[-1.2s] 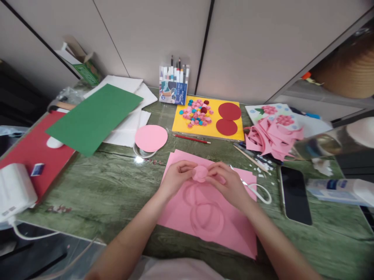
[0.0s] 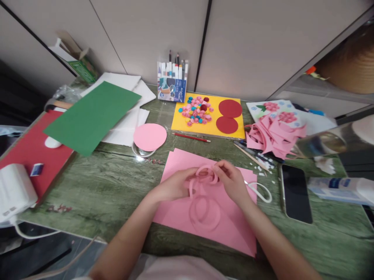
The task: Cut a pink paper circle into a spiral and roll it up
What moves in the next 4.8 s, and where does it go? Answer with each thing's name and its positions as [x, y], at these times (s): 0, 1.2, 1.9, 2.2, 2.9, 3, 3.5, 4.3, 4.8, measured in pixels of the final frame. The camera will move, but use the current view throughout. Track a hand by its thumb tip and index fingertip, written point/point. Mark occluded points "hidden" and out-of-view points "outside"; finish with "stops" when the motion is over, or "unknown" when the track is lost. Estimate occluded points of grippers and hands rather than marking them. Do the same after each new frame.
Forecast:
pink paper spiral: [205, 191] [204, 189] [204, 178] [203, 175] [197, 174] [197, 172] [200, 175] [204, 187] [207, 183]
left hand: [199, 194]/[211, 173] [196, 170]/[193, 173] [197, 175]/[199, 172] [194, 170]/[196, 168] [193, 168]/[195, 165] [194, 169]/[195, 165] [199, 172]/[201, 163] [200, 171]/[207, 169] [204, 178]/[206, 177]
right hand: [213, 166]/[214, 174] [209, 182]/[206, 181] [217, 167]/[216, 165] [224, 176]/[220, 164] [215, 174]/[214, 173] [213, 174]/[212, 173] [208, 178]/[208, 169] [212, 184]/[207, 183] [213, 172]/[212, 169]

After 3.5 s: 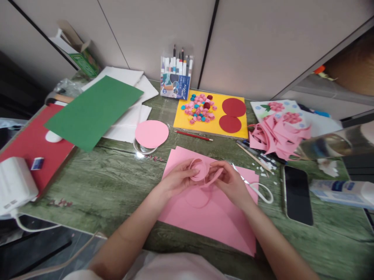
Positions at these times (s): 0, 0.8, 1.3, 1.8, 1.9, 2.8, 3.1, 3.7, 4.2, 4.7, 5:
pink paper spiral: [202, 174] [206, 186] [209, 182] [204, 170] [204, 170] [200, 163] [204, 170] [207, 175] stops
left hand: [201, 171]/[203, 162] [203, 170]/[209, 168] [206, 177]/[208, 176] [198, 166]/[202, 162] [198, 167]/[202, 162] [196, 165]/[199, 157] [205, 176]/[205, 165] [202, 170]/[205, 162] [199, 166]/[204, 161] [200, 168]/[202, 159] [200, 170]/[201, 159]
right hand: [210, 177]/[211, 168] [214, 183]/[209, 182] [215, 171]/[215, 168] [224, 169]/[221, 157] [220, 177]/[214, 160] [218, 166]/[206, 160] [216, 168]/[214, 159] [216, 169]/[215, 164] [212, 174]/[213, 165] [210, 174]/[209, 165] [210, 174]/[209, 169]

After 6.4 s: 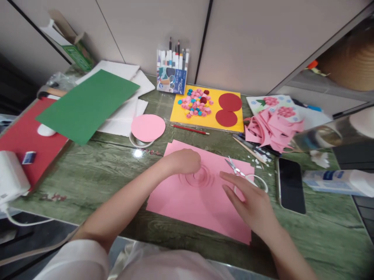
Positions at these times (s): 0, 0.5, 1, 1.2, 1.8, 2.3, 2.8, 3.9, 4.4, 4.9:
white tape roll: [141, 141] [141, 141] [140, 140] [145, 141] [182, 168] [187, 170] [187, 170] [186, 191] [158, 170] [139, 160]
left hand: [195, 163]/[193, 167] [160, 156]/[164, 148] [145, 149]/[146, 146] [151, 151]/[154, 148] [184, 182]/[188, 177] [192, 186]/[197, 182] [192, 186]/[196, 182] [184, 213]/[193, 209] [165, 187]/[167, 185] [185, 185]/[189, 178]

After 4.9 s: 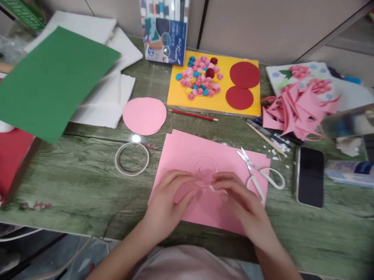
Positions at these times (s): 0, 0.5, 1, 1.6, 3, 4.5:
small piece of white tape: [212, 188] [202, 189] [203, 189] hidden [202, 171] [203, 171]
left hand: [191, 191]/[195, 182] [204, 191]/[199, 196] [201, 190]/[201, 195] [193, 187]/[199, 176] [194, 186]/[202, 173] [194, 187]/[201, 173]
right hand: [221, 194]/[213, 190] [217, 202]/[202, 189] [215, 189]/[213, 186] [230, 188]/[226, 186] [211, 170]/[205, 172] [210, 169]/[204, 172]

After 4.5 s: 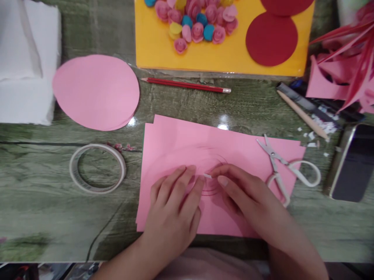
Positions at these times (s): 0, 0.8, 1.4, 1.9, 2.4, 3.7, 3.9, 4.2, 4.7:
right hand: [218, 176]/[209, 177] [215, 178]/[209, 178] [216, 176]/[209, 176] [215, 176]/[209, 177] [216, 175]/[209, 178] [227, 198]/[209, 173] [225, 197]/[209, 172] [223, 194]/[211, 179] [223, 194]/[212, 181]

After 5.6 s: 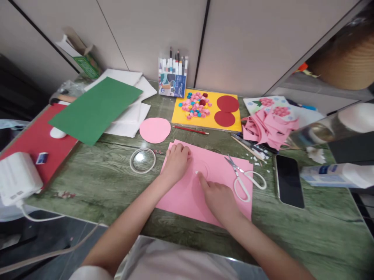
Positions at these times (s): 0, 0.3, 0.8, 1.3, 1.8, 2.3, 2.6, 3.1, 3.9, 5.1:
pink paper spiral: [199, 172] [199, 172] [199, 172] [196, 171] [197, 175] [202, 177] stops
left hand: [189, 158]/[189, 154] [190, 157]/[189, 155] [189, 157]/[190, 156] [191, 157]/[192, 156] [202, 169]/[202, 168] [205, 172]/[205, 171] [208, 176]/[207, 175] [210, 178]/[208, 180] [211, 177]/[207, 180] [209, 174]/[206, 177]
right hand: [211, 189]/[201, 174] [209, 188]/[201, 174] [207, 187]/[200, 173] [207, 186]/[201, 173] [210, 180]/[204, 176] [215, 172]/[211, 175] [214, 176]/[212, 179] [217, 176]/[211, 180] [212, 178]/[209, 178] [215, 178]/[209, 177]

